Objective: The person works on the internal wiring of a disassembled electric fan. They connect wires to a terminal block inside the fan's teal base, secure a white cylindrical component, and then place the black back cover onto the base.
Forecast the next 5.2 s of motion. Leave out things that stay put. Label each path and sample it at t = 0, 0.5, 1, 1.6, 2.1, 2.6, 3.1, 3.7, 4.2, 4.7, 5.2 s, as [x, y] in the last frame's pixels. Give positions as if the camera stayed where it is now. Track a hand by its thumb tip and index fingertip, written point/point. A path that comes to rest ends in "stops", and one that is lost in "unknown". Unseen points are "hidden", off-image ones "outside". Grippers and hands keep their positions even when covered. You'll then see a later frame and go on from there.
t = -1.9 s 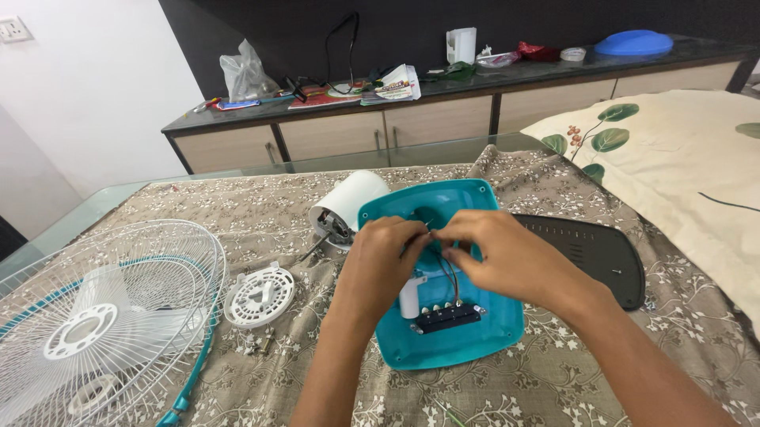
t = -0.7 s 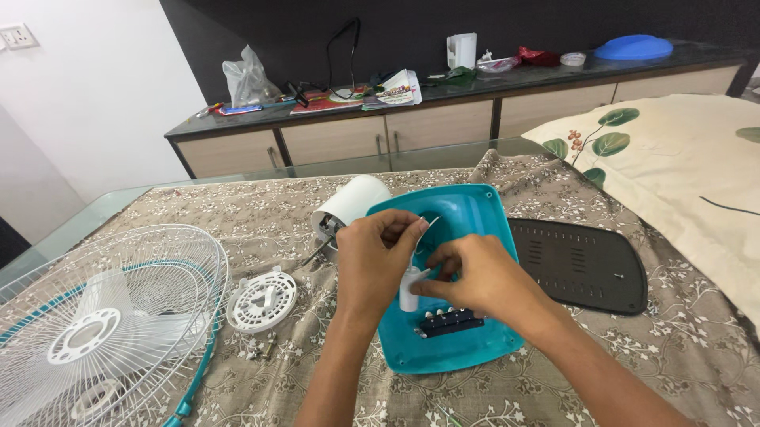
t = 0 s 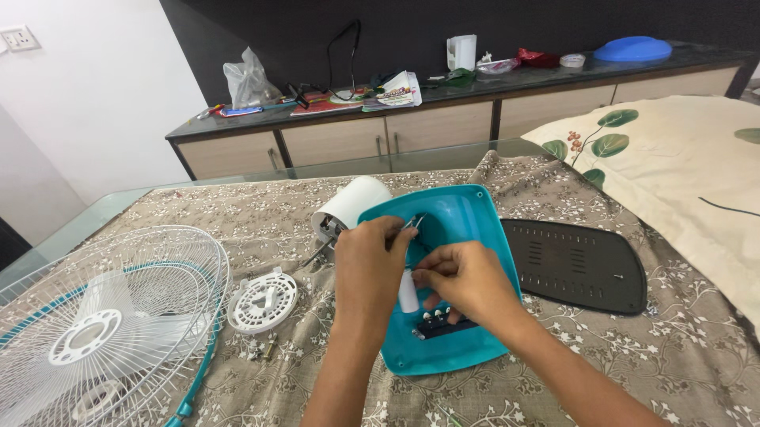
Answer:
small metal screw: [619, 276] [619, 276] [619, 276] [619, 276] [619, 276] [619, 276] [619, 276] [619, 276] [564, 279] [504, 281] [437, 284]
left hand: [411, 227]/[402, 222] [382, 226]/[373, 240] [402, 264]/[394, 284] [400, 277]/[390, 272] stops
right hand: [419, 275]/[418, 271] [419, 274]/[419, 274] [418, 278]/[418, 277] [422, 271]/[416, 259] [458, 250]/[462, 245] [586, 277]/[593, 274] [666, 306]/[657, 291] [654, 291]/[639, 271] [633, 291]/[623, 278] [628, 286]/[617, 277] [444, 287]/[458, 266]

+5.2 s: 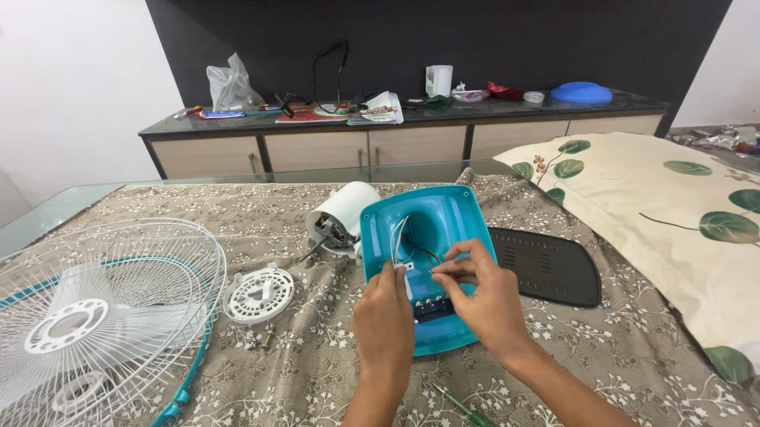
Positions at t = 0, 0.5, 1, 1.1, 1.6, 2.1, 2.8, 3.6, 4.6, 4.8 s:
small metal screw: [432, 273] [408, 268] [404, 266] [403, 267] [405, 264] [407, 262] [409, 265] stops
right hand: [438, 276]/[450, 257] [414, 271]/[428, 255] [412, 267]/[424, 246] [409, 267]/[414, 249] [411, 265]/[410, 263] [412, 263]/[410, 261] [448, 284]/[443, 269] [419, 262]/[417, 263] [431, 280]/[436, 276] [450, 364]/[474, 361]

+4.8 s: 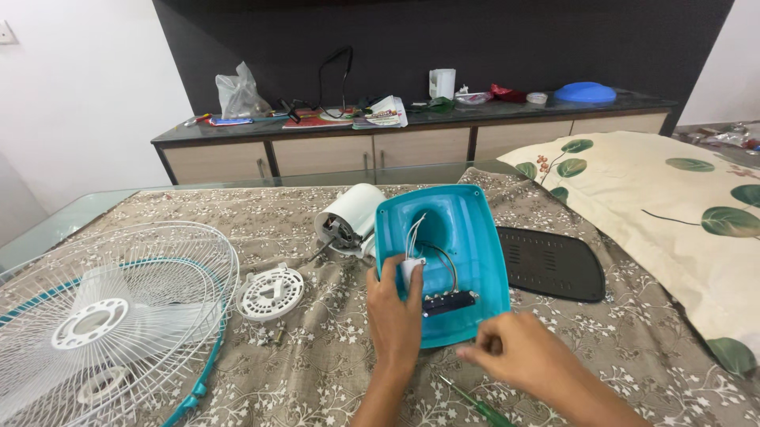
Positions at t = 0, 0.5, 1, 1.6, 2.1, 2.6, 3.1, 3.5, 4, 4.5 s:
green-handled screwdriver: [481, 407] [496, 347] [462, 285] [458, 284] [457, 279] [455, 272] [445, 266] [443, 265] [446, 266] [436, 263]
right hand: [460, 356]/[483, 354] [492, 357]/[488, 334] [459, 290]/[465, 281] [454, 290]/[461, 280] [455, 284]/[461, 277] [450, 282]/[458, 260] [445, 273]/[457, 270] [443, 270]/[462, 273] [441, 270]/[456, 255] [434, 269]/[460, 272]

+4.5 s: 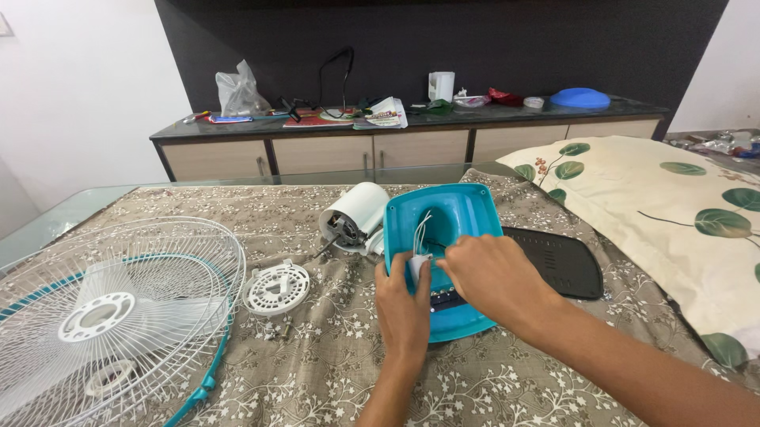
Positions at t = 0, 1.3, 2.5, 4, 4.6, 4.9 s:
right hand: [441, 267]/[466, 270] [462, 266]/[448, 252] [446, 268]/[455, 265] [446, 270]/[455, 262] [453, 282]/[454, 281] [445, 286]/[448, 288]

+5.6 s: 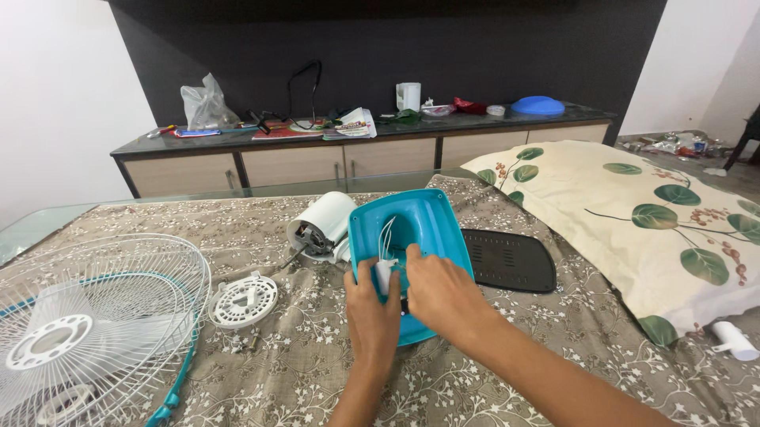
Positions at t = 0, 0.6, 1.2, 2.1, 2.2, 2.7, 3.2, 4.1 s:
green-handled screwdriver: hidden hidden [437, 268] [500, 303] [500, 298] [504, 302] [511, 306] [511, 306]
left hand: [395, 272]/[375, 261] [393, 276]/[373, 261] [399, 274]/[373, 260] [399, 275]/[374, 257] [399, 271]/[375, 261] [400, 264]/[377, 250] [400, 248]/[394, 239] [391, 276]/[403, 252]
right hand: [419, 278]/[422, 266] [408, 286]/[415, 288] [440, 279]/[443, 272] [493, 306]/[500, 297] [489, 299]/[497, 291] [443, 261]/[445, 251] [402, 235]/[402, 221] [415, 267]/[417, 259]

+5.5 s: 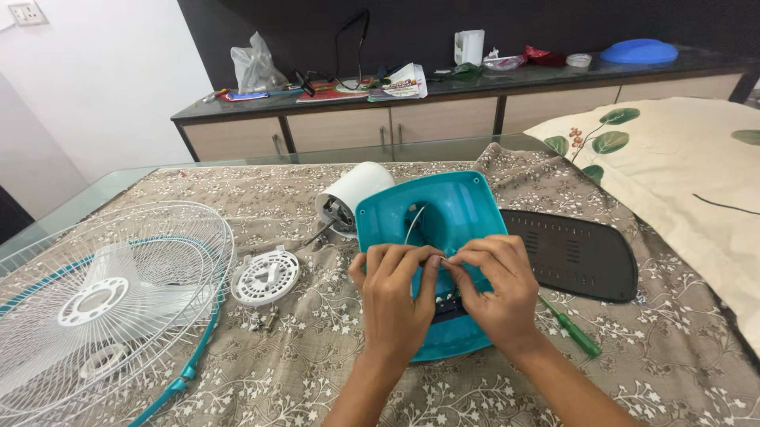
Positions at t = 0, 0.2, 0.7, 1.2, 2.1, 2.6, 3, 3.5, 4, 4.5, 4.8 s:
left hand: [435, 261]/[434, 257] [429, 259]/[426, 257] [438, 268]/[432, 261] [441, 272]/[436, 261] [429, 265]/[429, 251] [432, 269]/[428, 256] [433, 269]/[429, 258] [432, 266]/[425, 258] [438, 269]/[430, 261] [433, 264]/[418, 261] [435, 256]/[427, 256]
right hand: [448, 264]/[458, 260] [451, 266]/[461, 263] [453, 268]/[454, 259] [455, 265]/[456, 262] [449, 260]/[451, 254] [449, 260]/[450, 254] [445, 261]/[445, 255] [449, 267]/[444, 248] [457, 275]/[449, 261] [450, 261]/[455, 253] [446, 259]/[451, 253]

